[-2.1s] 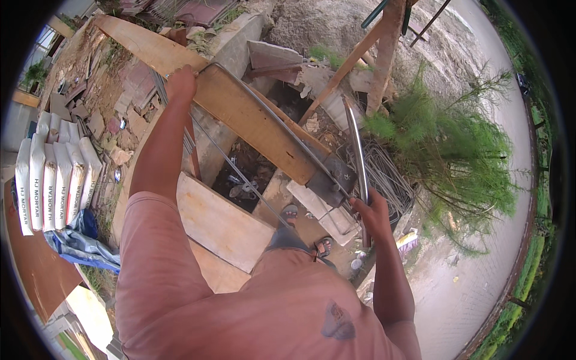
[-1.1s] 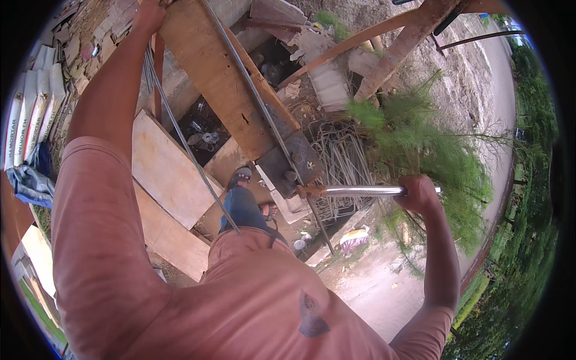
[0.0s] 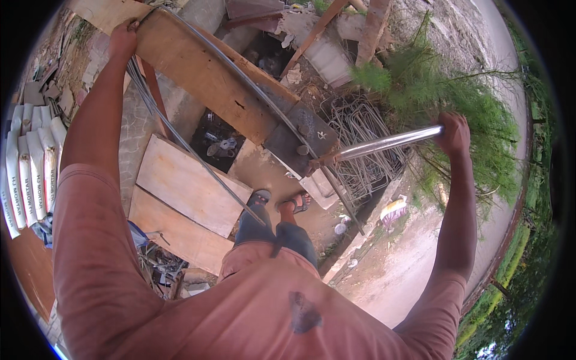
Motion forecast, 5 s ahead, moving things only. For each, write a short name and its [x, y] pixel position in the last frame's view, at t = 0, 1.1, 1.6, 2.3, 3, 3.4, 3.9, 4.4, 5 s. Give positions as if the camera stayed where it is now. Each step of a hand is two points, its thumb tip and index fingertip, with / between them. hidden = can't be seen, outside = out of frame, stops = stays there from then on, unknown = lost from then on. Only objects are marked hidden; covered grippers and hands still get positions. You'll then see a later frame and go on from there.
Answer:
steel rebar bending lever: [383, 144] [339, 209] [315, 191] [220, 156] [466, 77] [416, 80] [351, 89] [385, 124] [398, 172]
bent steel rebar stirrup: [245, 79] [254, 52] [240, 72] [239, 64] [273, 44] [253, 42] [241, 64] [245, 71] [246, 76]
left hand: [136, 21]/[134, 17] [154, 14]/[154, 10] [144, 23]/[145, 19] [147, 26]/[144, 22] outside outside [153, 26]/[147, 25] [156, 22]/[148, 18] unknown
right hand: [440, 124]/[442, 127] [345, 271]/[351, 281] [331, 230]/[338, 237] [256, 206]/[261, 200] [371, 166]/[365, 170] [354, 156]/[352, 166] [324, 159]/[328, 172] [355, 183]/[357, 188] [423, 170]/[428, 172]

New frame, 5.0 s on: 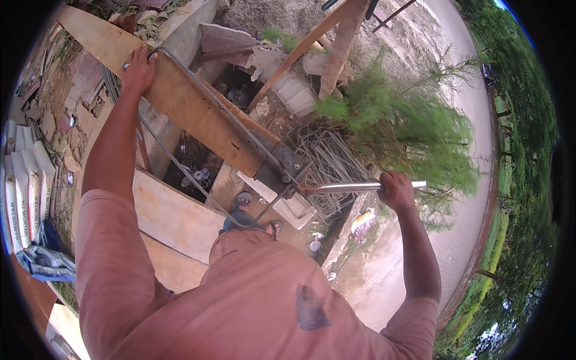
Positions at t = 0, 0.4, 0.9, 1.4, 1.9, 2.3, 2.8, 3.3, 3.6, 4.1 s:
steel rebar bending lever: [360, 187] [359, 162] [355, 161] [346, 162] [338, 188] [288, 230] [295, 210] [354, 188] [369, 204] [364, 207]
bent steel rebar stirrup: [225, 113] [226, 116] [225, 118] [220, 112] [220, 83] [213, 80] [220, 93] [223, 105] [197, 179] [216, 214]
right hand: [381, 183]/[385, 183] [375, 150]/[373, 148] [369, 148]/[371, 147] [392, 133]/[396, 135] [383, 212]/[384, 211] [298, 288]/[303, 293] [308, 252]/[311, 255] [334, 228]/[333, 232] [346, 237]/[346, 241] [344, 241]/[343, 246]

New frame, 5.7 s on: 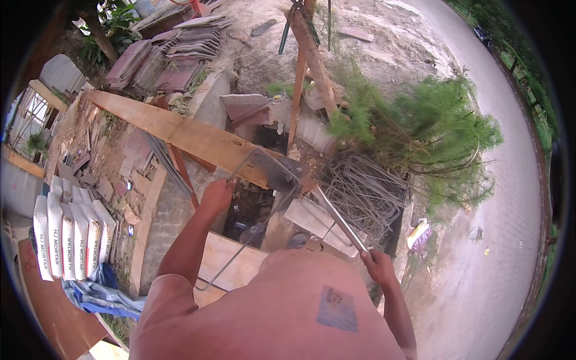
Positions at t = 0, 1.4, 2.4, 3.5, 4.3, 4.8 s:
steel rebar bending lever: [338, 219] [335, 210] [285, 120] [273, 102] [356, 200] [370, 167]
bent steel rebar stirrup: [248, 243] [250, 245] [259, 247] [257, 248] [260, 242] [259, 246]
left hand: [234, 180]/[227, 190] [236, 184]/[228, 193] [244, 184]/[239, 192] [245, 183]/[237, 193] [241, 178]/[233, 201] [243, 179]/[234, 202]
right hand: [362, 252]/[367, 259] [361, 245]/[367, 254] [321, 114]/[329, 108] [311, 104]/[323, 99] [384, 234]/[392, 233] [383, 165]/[386, 162]

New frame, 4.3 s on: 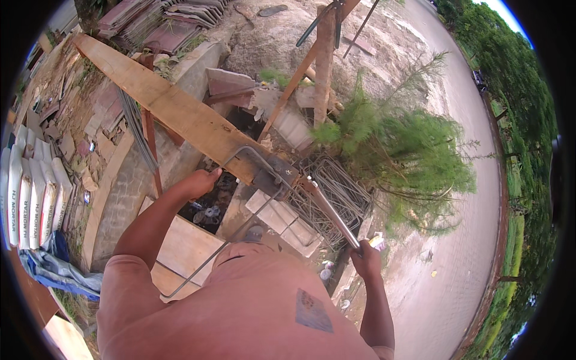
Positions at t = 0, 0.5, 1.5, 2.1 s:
steel rebar bending lever: [331, 212] [351, 184] [338, 168] [323, 163]
bent steel rebar stirrup: [229, 239] [229, 245] [227, 247] [216, 244]
right hand: [352, 250]/[360, 250] [364, 185]/[367, 183] [349, 164]/[351, 158] [366, 147]/[368, 145]

